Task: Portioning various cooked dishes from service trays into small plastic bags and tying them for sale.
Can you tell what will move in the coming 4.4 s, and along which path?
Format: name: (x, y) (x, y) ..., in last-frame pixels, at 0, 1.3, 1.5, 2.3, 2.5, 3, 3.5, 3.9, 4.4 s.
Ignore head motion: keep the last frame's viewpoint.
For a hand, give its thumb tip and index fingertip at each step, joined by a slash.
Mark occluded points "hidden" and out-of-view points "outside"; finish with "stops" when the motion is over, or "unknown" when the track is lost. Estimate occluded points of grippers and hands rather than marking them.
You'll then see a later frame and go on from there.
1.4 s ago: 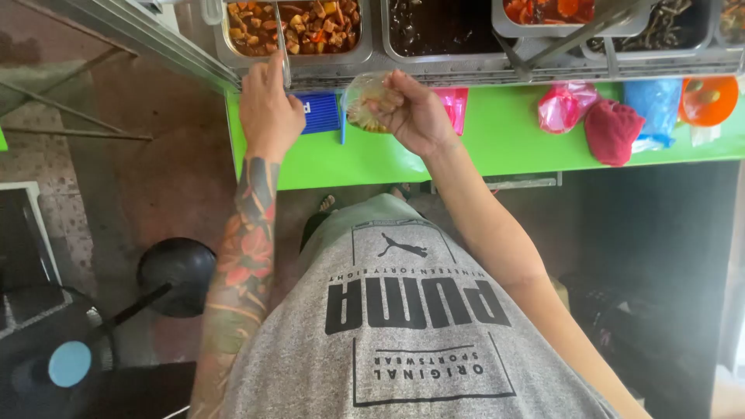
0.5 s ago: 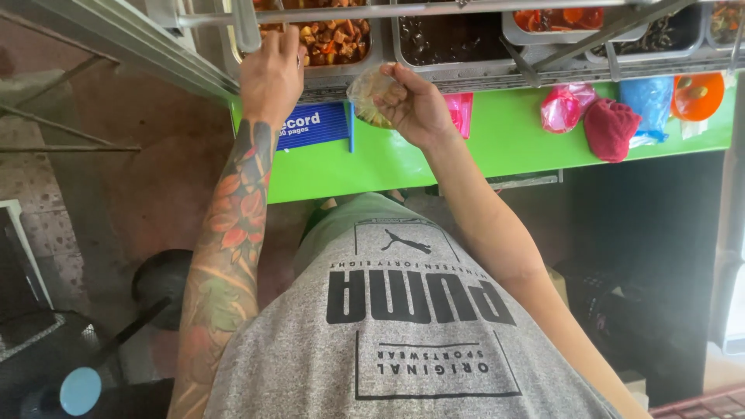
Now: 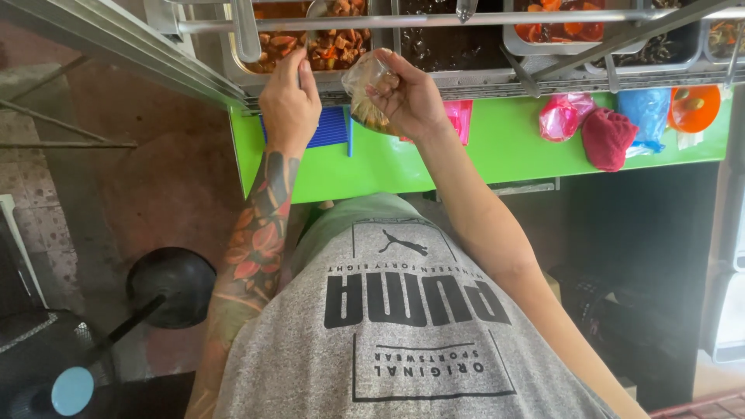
small clear bag of meat stew: (368, 93) (371, 87) (371, 87) (371, 89) (371, 86) (371, 82) (378, 84) (393, 102) (535, 195)
metal serving spoon: (311, 28) (284, 42) (287, 40) (292, 53) (294, 54) (295, 56) (326, 56) (300, 52) (343, 70)
left hand: (304, 64)/(303, 52) (279, 57)/(278, 42) (283, 46)/(288, 42) (276, 65)/(279, 55) (278, 63)/(286, 57) (268, 68)/(279, 61) (321, 97)/(323, 77) (337, 118)/(310, 56) (489, 156)/(493, 146)
right hand: (390, 56)/(378, 54) (392, 44)/(375, 38) (392, 44)/(376, 37) (392, 41)/(379, 38) (391, 40)/(377, 35) (391, 35)/(383, 39) (399, 45)/(386, 36) (421, 91)/(407, 79) (569, 196)/(560, 178)

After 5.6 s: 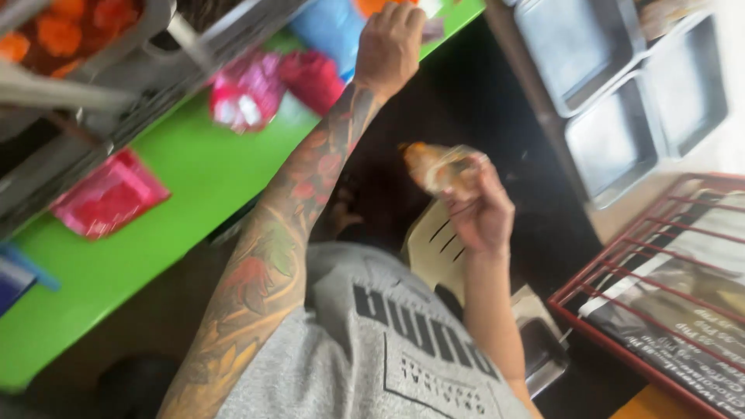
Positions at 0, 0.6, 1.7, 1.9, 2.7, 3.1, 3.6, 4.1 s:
small clear bag of meat stew: (440, 170) (411, 160) (427, 175) (432, 179) (434, 175) (436, 173) (442, 173) (484, 185)
purple banknote: (432, 30) (291, 224) hidden hidden (268, 187) stops
left hand: (418, 28)/(416, 29) (285, 222)/(282, 218) (302, 182)/(304, 177) (302, 174)/(304, 175) (306, 195)/(302, 191) (305, 186)/(304, 183) (314, 185)/(310, 183) (391, 114)/(392, 132)
right hand: (482, 177)/(474, 158) (449, 144)/(440, 132) (462, 165)/(451, 154) (470, 171)/(460, 159) (470, 166)/(459, 153) (471, 163)/(460, 151) (473, 169)/(463, 157) (521, 192)/(515, 173)

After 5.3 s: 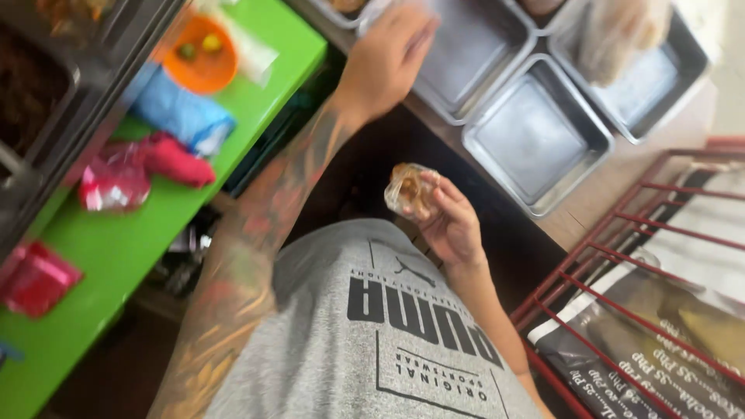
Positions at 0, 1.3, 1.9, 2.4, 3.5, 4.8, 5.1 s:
small clear bag of meat stew: (409, 191) outside outside outside (22, 361) outside (7, 374)
left hand: (433, 37)/(436, 24) outside outside outside outside (36, 365)/(43, 359) (3, 381)/(1, 383)
right hand: (436, 190)/(424, 171) outside outside outside (13, 348)/(18, 347) outside/(1, 356) (2, 372)/(7, 360)

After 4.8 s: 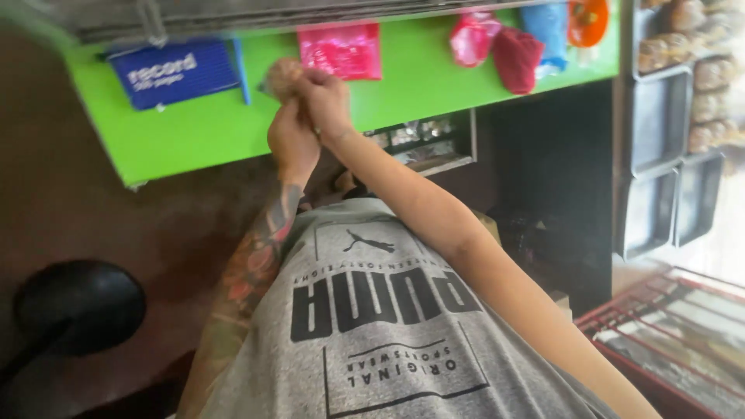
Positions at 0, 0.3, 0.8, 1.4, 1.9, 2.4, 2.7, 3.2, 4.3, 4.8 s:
small clear bag of meat stew: (283, 79) (291, 96) (287, 115) (295, 110) (302, 110) (301, 104) (298, 107) (292, 109) (306, 96) (474, 147)
left hand: (308, 111)/(308, 110) (291, 99)/(286, 100) (272, 82)/(272, 104) (288, 85)/(284, 84) (288, 87)/(282, 87) (288, 78)/(285, 75) (296, 76)/(279, 86) (274, 78)/(272, 92) (298, 110)/(301, 119) (475, 123)/(462, 128)
right hand: (294, 79)/(289, 75) (288, 90)/(284, 83) (276, 93)/(275, 93) (289, 88)/(291, 87) (292, 84)/(290, 78) (299, 84)/(298, 79) (298, 87)/(295, 83) (282, 91)/(291, 91) (310, 108)/(312, 106) (478, 133)/(470, 130)

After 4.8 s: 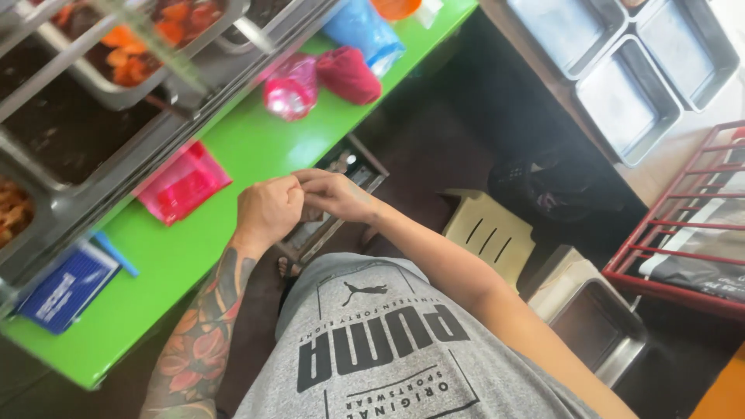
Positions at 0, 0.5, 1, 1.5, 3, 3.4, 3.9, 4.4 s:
small clear bag of meat stew: (310, 209) (470, 84) outside outside hidden hidden hidden hidden
wooden cash drawer: (338, 192) (338, 192) hidden hidden (320, 207) (313, 195) (317, 190) (317, 190)
red cloth: (348, 74) (348, 74) (348, 74) (348, 74) (348, 74) (348, 74) (304, 140) (173, 247)
left hand: (295, 190)/(292, 197) (465, 71)/(462, 59) outside outside (338, 217)/(338, 219) (330, 199)/(331, 199) (306, 208)/(272, 187) (196, 247)/(185, 253)
right hand: (299, 200)/(291, 201) (472, 71)/(464, 67) outside outside (452, 120)/(445, 112) (418, 139)/(413, 122) (314, 142)/(310, 130) (239, 220)/(226, 200)

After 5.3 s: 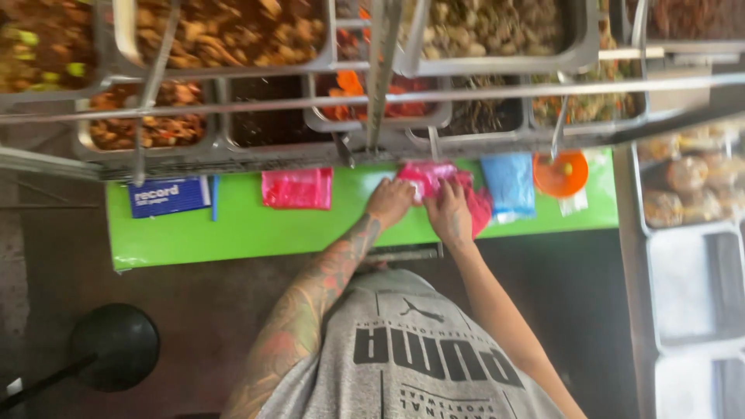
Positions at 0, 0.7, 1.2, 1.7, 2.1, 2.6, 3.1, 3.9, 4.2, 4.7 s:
empty clear plastic bag: hidden (403, 195) (372, 198) (335, 215) (317, 244) (301, 243) (311, 232) (306, 206) (302, 203) (309, 199)
crumpled pink pack of plastic bags: (424, 179) (409, 175) (400, 182) stops
left hand: (410, 195)/(411, 195) (397, 200)/(394, 197) (339, 190)/(346, 192) (325, 195)/(330, 202) (296, 252)/(294, 234) (256, 233)/(256, 229) (248, 201)/(253, 218) (267, 214)/(270, 215) (293, 218)/(287, 219) (295, 222)/(296, 222)
right hand: (424, 197)/(438, 177) (403, 197)/(402, 188) (401, 199)/(400, 186) (334, 211)/(348, 173) (356, 213)/(350, 219) (352, 235)/(351, 239) (384, 225)/(371, 246) (359, 221)/(367, 212) (269, 240)/(288, 223) (327, 223)/(324, 219)

